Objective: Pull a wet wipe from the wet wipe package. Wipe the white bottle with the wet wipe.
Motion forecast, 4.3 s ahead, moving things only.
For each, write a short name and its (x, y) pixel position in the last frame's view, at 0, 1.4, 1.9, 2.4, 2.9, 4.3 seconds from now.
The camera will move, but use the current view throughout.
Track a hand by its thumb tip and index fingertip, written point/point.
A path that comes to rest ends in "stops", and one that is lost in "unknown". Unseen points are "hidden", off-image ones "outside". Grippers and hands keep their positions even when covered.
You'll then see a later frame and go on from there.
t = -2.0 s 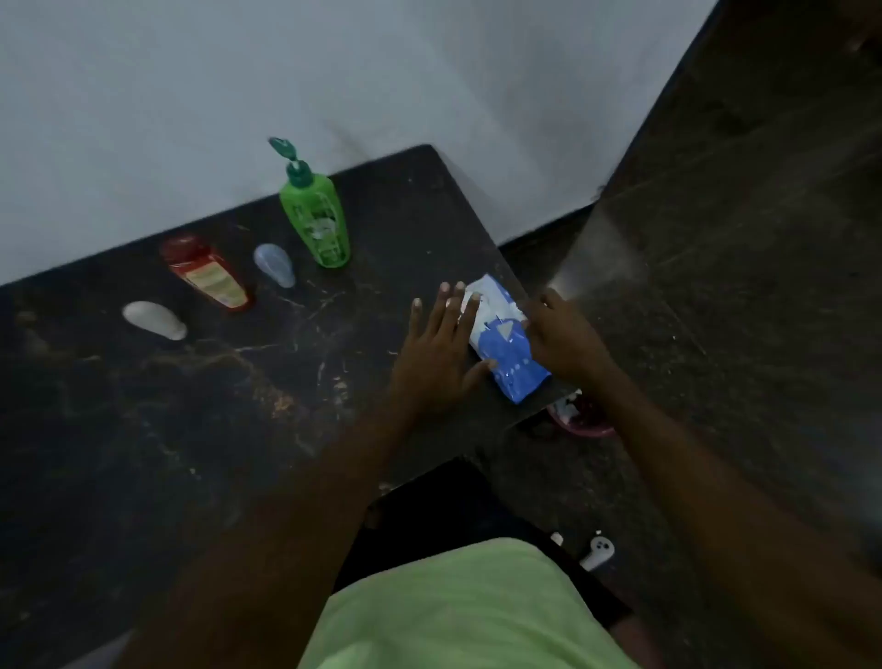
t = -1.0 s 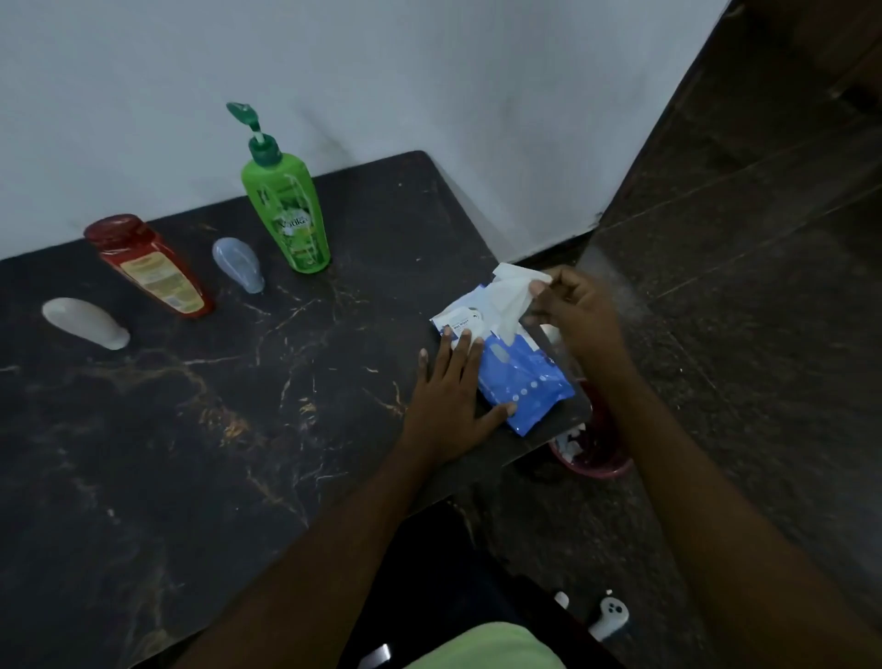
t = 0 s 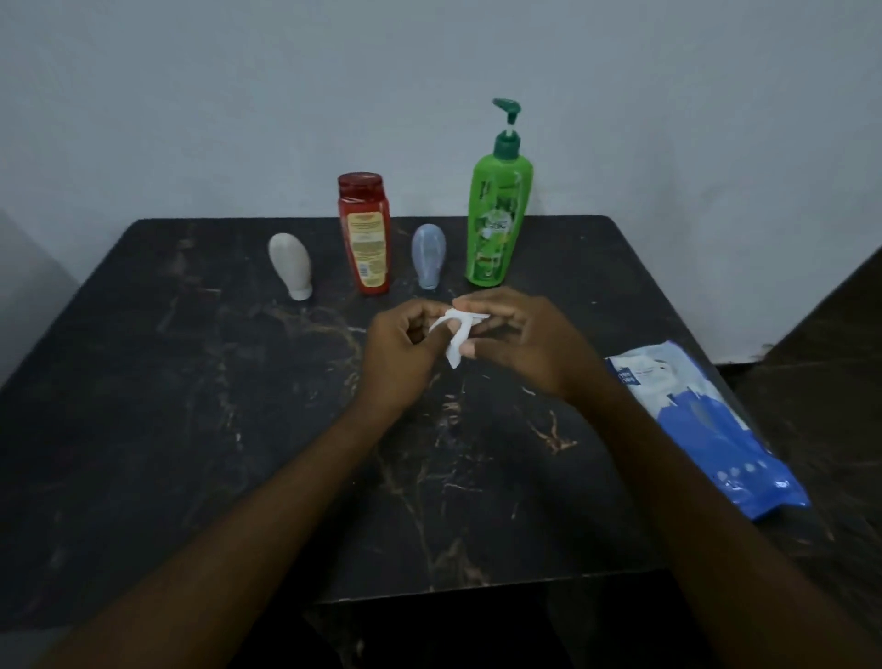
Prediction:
white wet wipe: (459, 331) (369, 335) (382, 333) (477, 417) (483, 434) (471, 447)
small white bottle: (291, 265) (291, 265) (302, 275) (422, 411) (436, 435) (437, 439)
left hand: (452, 322)/(457, 316) (328, 273)/(261, 234) (326, 294)/(269, 242) (424, 448)/(407, 383) (439, 465)/(423, 413) (419, 464)/(416, 429)
right hand: (464, 347)/(459, 303) (377, 325)/(371, 322) (389, 327)/(384, 324) (484, 417)/(478, 400) (477, 439)/(477, 413) (470, 443)/(466, 440)

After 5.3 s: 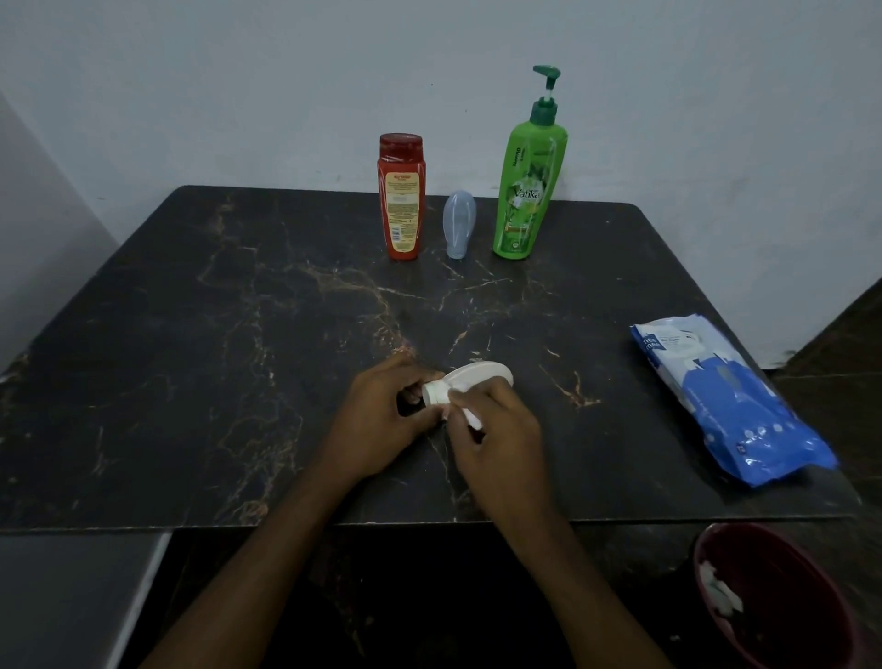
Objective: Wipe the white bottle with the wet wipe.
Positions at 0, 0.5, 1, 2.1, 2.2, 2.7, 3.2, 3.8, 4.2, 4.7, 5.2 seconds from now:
white wet wipe: (470, 417) (477, 403) (496, 392) (507, 382) (488, 377) (513, 383) (462, 391) (479, 383) (473, 383) (476, 389) (519, 404)
left hand: (446, 409)/(449, 372) (449, 411)/(450, 375) (450, 412)/(449, 377) (450, 415)/(446, 384) (450, 415)/(446, 383) (451, 416)/(447, 385) (451, 416)/(446, 388) (449, 412)/(448, 385) (446, 413)/(444, 391) (454, 416)/(449, 385) (448, 408)/(450, 373)
right hand: (453, 411)/(452, 394) (471, 398)/(465, 386) (489, 391)/(483, 376) (518, 373)/(510, 362) (496, 373)/(487, 373) (521, 381)/(514, 362) (472, 402)/(460, 380) (492, 387)/(479, 364) (486, 388)/(474, 366) (482, 394)/(473, 368) (518, 390)/(517, 384)

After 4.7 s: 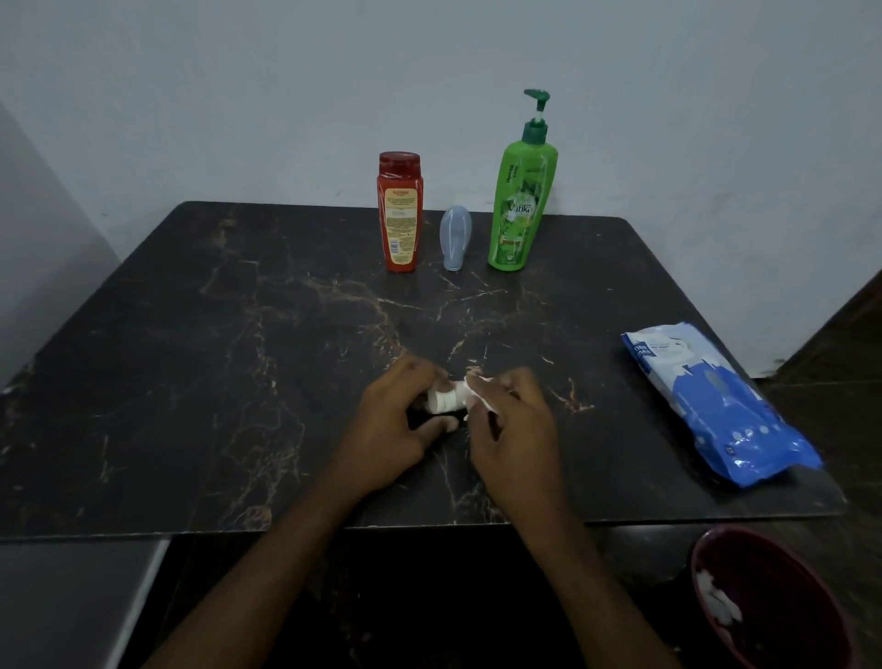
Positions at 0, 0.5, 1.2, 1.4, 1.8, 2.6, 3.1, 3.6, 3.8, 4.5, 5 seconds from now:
white wet wipe: (474, 395) (515, 409) (483, 420) (524, 404) (464, 429) (517, 402) (520, 397) (514, 399) (472, 404) (498, 395) (485, 387)
right hand: (479, 399)/(471, 374) (515, 395)/(513, 389) (486, 408)/(477, 398) (520, 391)/(516, 384) (469, 422)/(460, 421) (520, 397)/(515, 380) (518, 390)/(513, 375) (506, 393)/(508, 380) (469, 409)/(466, 393) (494, 396)/(493, 378) (491, 386)/(475, 367)

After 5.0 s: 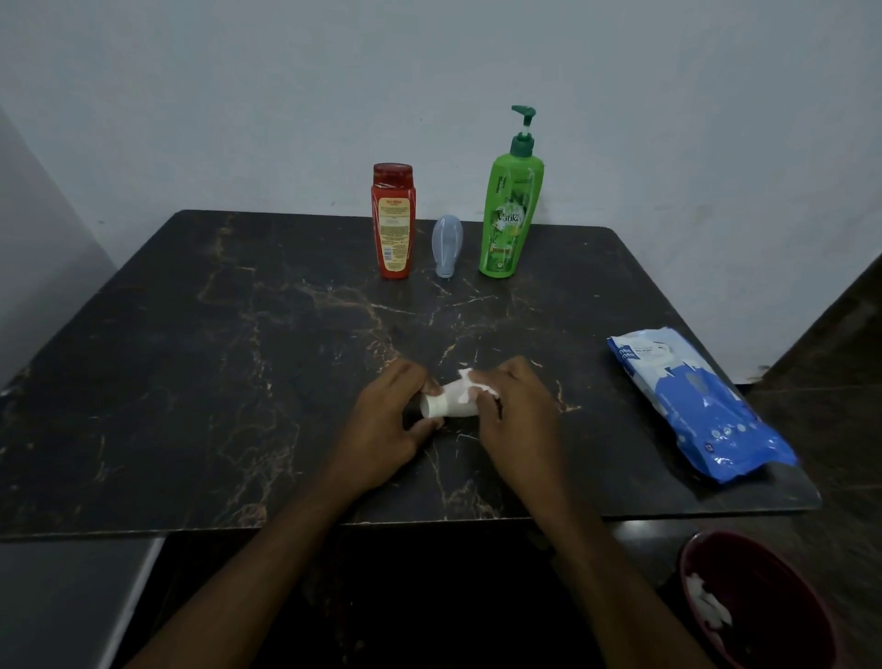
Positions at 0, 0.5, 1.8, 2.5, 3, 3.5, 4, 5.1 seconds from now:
white wet wipe: (475, 388) (449, 396) (486, 372) (501, 370) (492, 371) (515, 361) (460, 378) (463, 434)
small white bottle: (459, 399) (453, 401) (462, 397) (459, 366) (457, 366) (462, 373) (458, 403) (434, 403)
left hand: (440, 423)/(436, 393) (439, 423)/(435, 397) (440, 419)/(438, 395) (439, 402)/(421, 380) (438, 408)/(418, 385) (437, 411)/(423, 385) (434, 413)/(440, 388) (455, 405)/(451, 384)
right hand: (481, 387)/(466, 368) (461, 398)/(445, 387) (486, 378)/(475, 360) (498, 373)/(493, 367) (485, 375)/(490, 368) (504, 365)/(509, 354) (465, 379)/(450, 376) (449, 432)/(448, 440)

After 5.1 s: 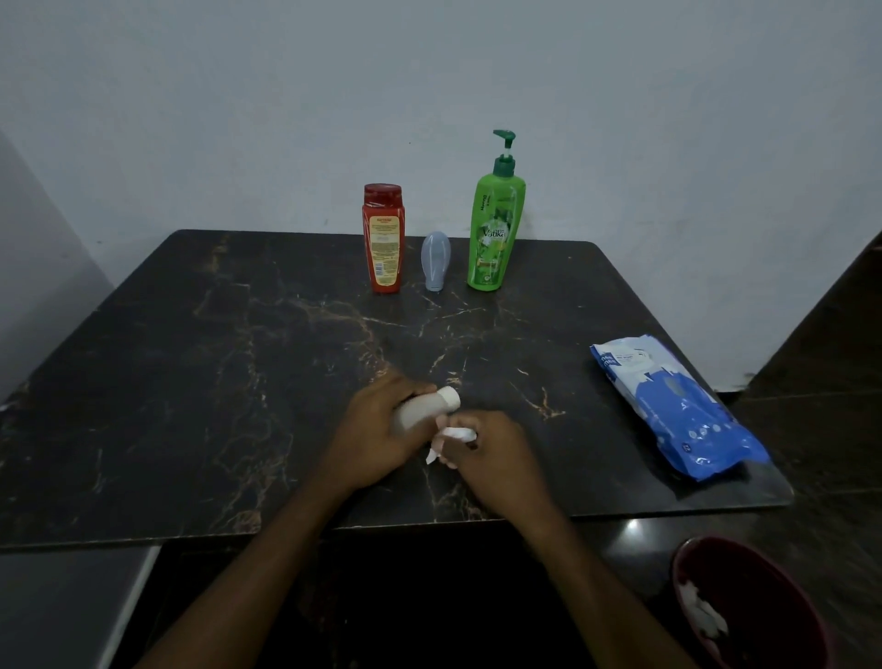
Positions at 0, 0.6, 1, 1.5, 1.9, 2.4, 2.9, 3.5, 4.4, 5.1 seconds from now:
white wet wipe: (451, 439) (494, 404) (456, 391) (459, 402) (464, 393) (466, 399) (471, 398) (471, 419) (469, 390) (483, 407)
small white bottle: (423, 410) (434, 408) (437, 409) (432, 410) (441, 414) (440, 414) (446, 416) (446, 424) (450, 420) (442, 400)
left hand: (443, 411)/(439, 392) (445, 426)/(438, 381) (445, 425)/(439, 392) (442, 424)/(436, 396) (444, 430)/(433, 411) (441, 428)/(433, 416) (419, 447)/(435, 416) (458, 440)/(444, 415) (459, 440)/(448, 417) (452, 422)/(434, 409)
right hand: (437, 437)/(436, 444) (494, 409)/(491, 387) (459, 392)/(453, 382) (468, 414)/(456, 402) (462, 389)/(468, 381) (463, 392)/(463, 390) (467, 393)/(470, 387) (485, 428)/(471, 420) (471, 394)/(469, 402) (474, 408)/(470, 399)

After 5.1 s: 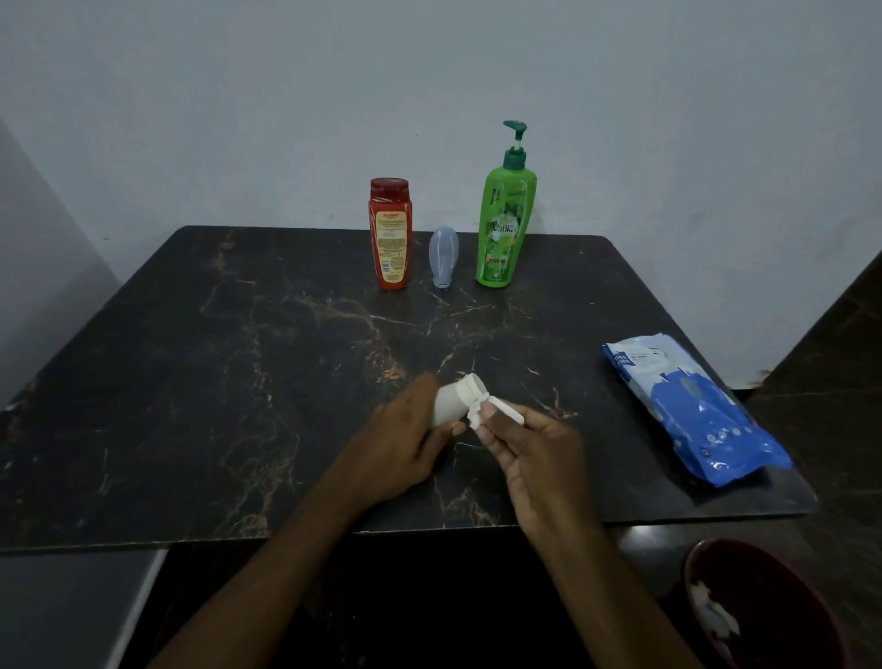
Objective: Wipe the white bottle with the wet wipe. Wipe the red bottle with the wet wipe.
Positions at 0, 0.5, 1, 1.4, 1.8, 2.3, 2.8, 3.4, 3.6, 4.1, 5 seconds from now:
white wet wipe: (493, 410) (480, 396) (480, 402) (483, 400) (481, 397) (491, 388) (499, 392) (425, 335) (418, 314) (417, 301) (417, 301)
small white bottle: (451, 401) (440, 415) (440, 420) (436, 417) (439, 419) (443, 412) (429, 389) (339, 305) (322, 278) (321, 248) (338, 257)
left hand: (461, 425)/(442, 411) (460, 437)/(444, 411) (455, 443)/(446, 416) (454, 440)/(443, 415) (456, 438)/(447, 414) (473, 451)/(449, 408) (429, 411)/(431, 371) (317, 303)/(321, 273) (304, 268)/(307, 244) (311, 236)/(320, 219) (332, 244)/(339, 226)
right hand: (484, 410)/(480, 401) (482, 404)/(473, 387) (477, 406)/(471, 393) (481, 407)/(474, 393) (476, 405)/(470, 391) (489, 392)/(482, 382) (495, 390)/(494, 378) (422, 339)/(421, 328) (417, 318)/(414, 308) (417, 300)/(415, 292) (418, 301)/(417, 291)

